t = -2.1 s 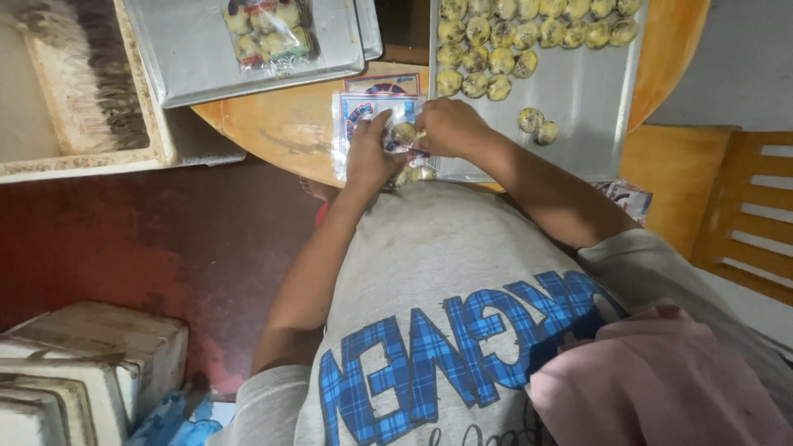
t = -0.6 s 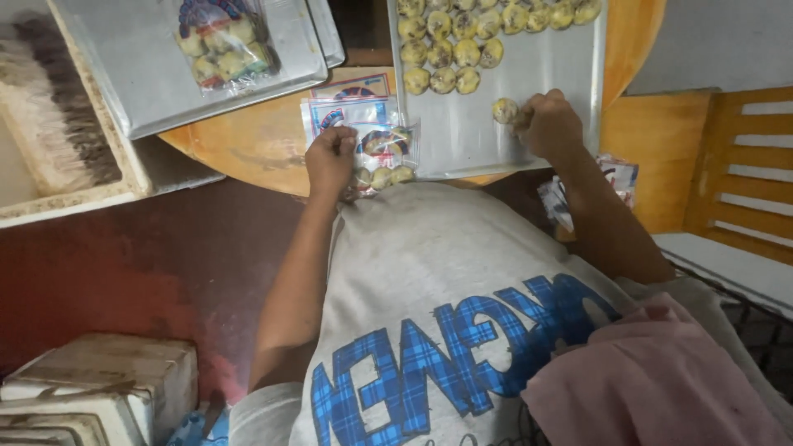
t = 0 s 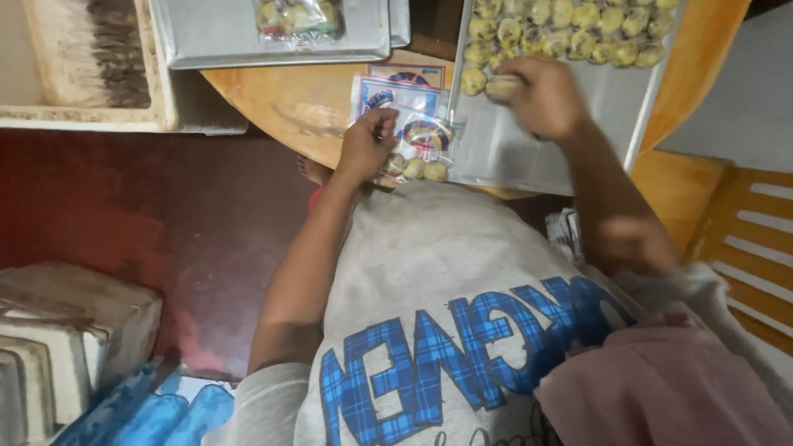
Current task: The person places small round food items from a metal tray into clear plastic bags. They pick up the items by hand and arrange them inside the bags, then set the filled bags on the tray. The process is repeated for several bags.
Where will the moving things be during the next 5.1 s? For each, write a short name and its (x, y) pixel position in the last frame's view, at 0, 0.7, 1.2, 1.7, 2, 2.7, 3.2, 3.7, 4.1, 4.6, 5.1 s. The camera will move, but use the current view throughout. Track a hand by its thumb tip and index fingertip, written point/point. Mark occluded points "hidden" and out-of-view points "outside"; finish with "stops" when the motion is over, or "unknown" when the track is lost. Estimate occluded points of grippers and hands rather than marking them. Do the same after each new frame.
clear printed plastic bag: (419, 151) (412, 149) (411, 152) (409, 152) (412, 141) (319, 37) outside outside stops
clear printed plastic bag: hidden hidden hidden hidden hidden (389, 126) (389, 126) (394, 125) (395, 132) (389, 131) (403, 140)
round yellow pastry: (502, 88) (396, 119) hidden hidden hidden hidden hidden hidden hidden hidden hidden
round yellow pastry: (545, 127) (545, 127) (545, 127) (545, 127) (545, 127) (545, 127) (545, 127) (545, 127) (545, 127) (541, 128) (467, 136)
left hand: (393, 138)/(397, 116) (393, 143)/(385, 93) (397, 139)/(397, 128) (394, 128)/(394, 121) (398, 118)/(391, 119) outside/(287, 4) outside (391, 136)/(384, 84) (375, 120)/(357, 87) (360, 134)/(335, 121) (401, 126)/(386, 128)
right hand: (499, 91)/(498, 70) (405, 111)/(402, 111) (419, 140)/(422, 130) (417, 140)/(423, 126) (416, 119)/(431, 110) outside outside (401, 149)/(393, 121) (414, 167)/(417, 135) (534, 141)/(551, 119) (460, 153)/(472, 124)

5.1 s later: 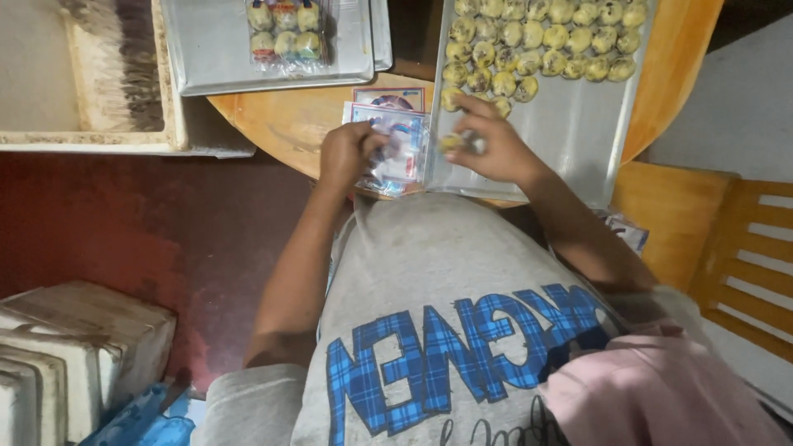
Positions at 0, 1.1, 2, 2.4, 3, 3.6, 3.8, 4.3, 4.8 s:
round yellow pastry: (451, 144) (417, 105) (414, 129) (421, 144) (423, 147) (423, 148) (423, 148) (421, 149) (409, 156)
round yellow pastry: (484, 103) (484, 103) (484, 103) (484, 103) (478, 106) (480, 133) (484, 149) (467, 109) (420, 155)
round yellow pastry: (451, 99) (451, 99) (451, 99) (451, 99) (451, 99) (451, 99) (451, 99) (451, 99) (423, 105)
left hand: (392, 138)/(379, 141) (401, 142)/(398, 132) (406, 133)/(405, 128) (394, 119)/(405, 117) (391, 119)/(404, 118) (392, 119)/(404, 118) (398, 124)/(406, 117) stops
right hand: (446, 160)/(456, 133) (423, 114)/(425, 101) (428, 131)/(428, 123) (489, 90)/(489, 104) (469, 130)/(463, 101) (475, 147)/(471, 131) (490, 161)/(486, 136) (458, 116)/(463, 104) (413, 87)/(409, 85)

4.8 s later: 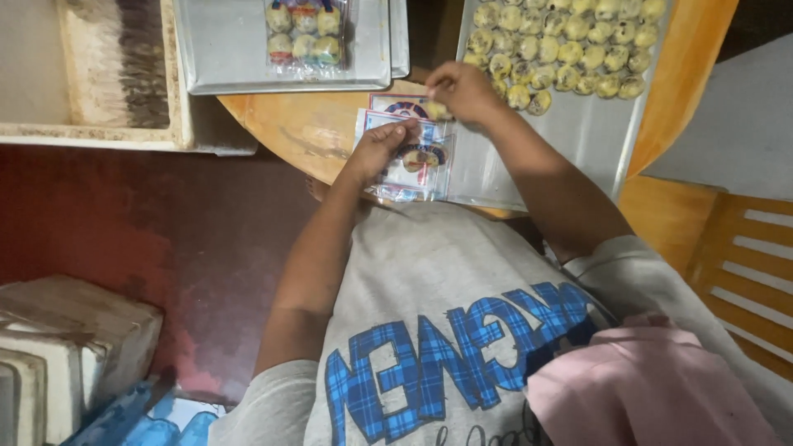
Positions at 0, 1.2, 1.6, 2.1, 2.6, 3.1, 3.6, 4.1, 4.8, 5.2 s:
clear printed plastic bag: (415, 164) (413, 160) (415, 167) (409, 151) (420, 104) (400, 102) (408, 124) (419, 167) stops
round yellow pastry: (436, 109) (421, 127) hidden hidden hidden hidden hidden hidden hidden hidden
left hand: (405, 129)/(415, 122) (405, 166)/(397, 141) (415, 164)/(410, 151) (413, 130)/(421, 122) (422, 148)/(404, 96) (427, 143)/(413, 125) (397, 126)/(388, 111) (411, 162)/(407, 154) (410, 150)/(408, 159) (408, 150)/(411, 152)
right hand: (430, 92)/(426, 89) (433, 121)/(421, 112) (402, 152)/(398, 145) (420, 158)/(416, 142) (431, 93)/(422, 100) (426, 96)/(420, 86) (415, 117)/(420, 103) (425, 159)/(430, 168) (534, 104)/(547, 77) (523, 110)/(541, 101)

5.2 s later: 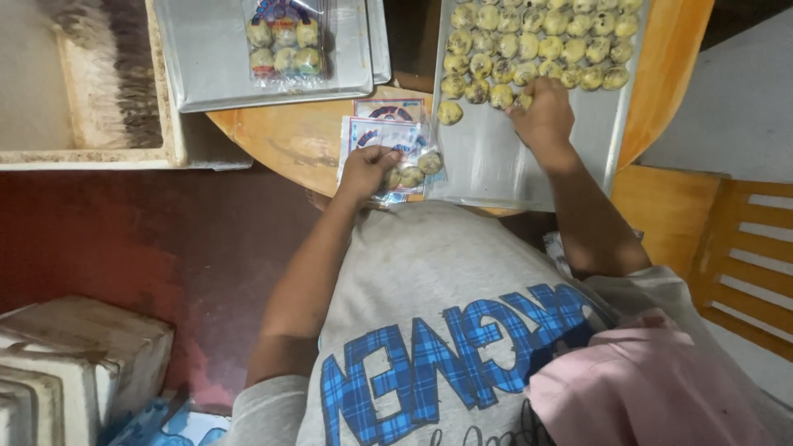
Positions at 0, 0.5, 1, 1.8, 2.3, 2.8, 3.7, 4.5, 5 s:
clear printed plastic bag: (408, 167) (411, 164) (413, 163) (403, 169) (406, 172) (406, 174) (399, 177) (387, 179) (382, 179)
round yellow pastry: (450, 113) (450, 113) (450, 113) (450, 113) (457, 122) (462, 129) (414, 142) hidden hidden
round yellow pastry: (523, 102) (507, 112) (413, 134) hidden hidden hidden hidden hidden hidden
round yellow pastry: (501, 97) (501, 97) (501, 97) (478, 117) (411, 148) hidden hidden hidden hidden
left hand: (397, 155)/(400, 157) (405, 159)/(405, 153) (399, 154)/(405, 151) (384, 144)/(404, 145) (399, 166)/(398, 136) (386, 177)/(389, 138) (385, 168)/(380, 152) (374, 176)/(373, 153) (372, 175)/(371, 159)
right hand: (508, 107)/(526, 98) (497, 118)/(505, 110) (411, 139)/(408, 131) (468, 125)/(479, 110) (404, 134)/(402, 127) (458, 142)/(464, 126) (401, 157)/(401, 141) (396, 182)/(393, 160) (393, 185)/(387, 164)

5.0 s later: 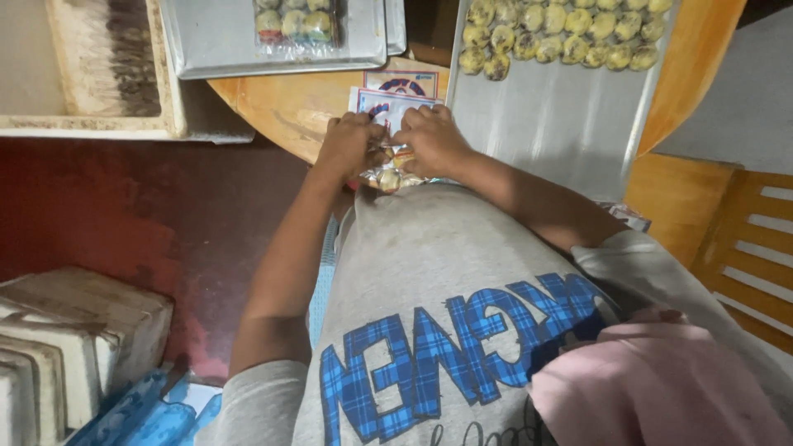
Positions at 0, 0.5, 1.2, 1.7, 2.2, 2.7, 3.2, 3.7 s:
clear printed plastic bag: (394, 165) (396, 168) (407, 139) (409, 147) (408, 154) (400, 141) (395, 136) (392, 144)
left hand: (383, 159)/(383, 142) (384, 160)/(383, 150) (391, 123)/(382, 125) (387, 128)/(385, 138) (387, 135)/(390, 136) (390, 173)/(387, 169) (389, 168)/(386, 165) (358, 125)/(361, 135)
right hand: (405, 171)/(399, 149) (406, 168)/(405, 152) (415, 121)/(417, 107) (410, 116)/(411, 128) (415, 123)/(416, 136) (416, 168)/(398, 156) (415, 174)/(394, 144) (404, 117)/(416, 132)

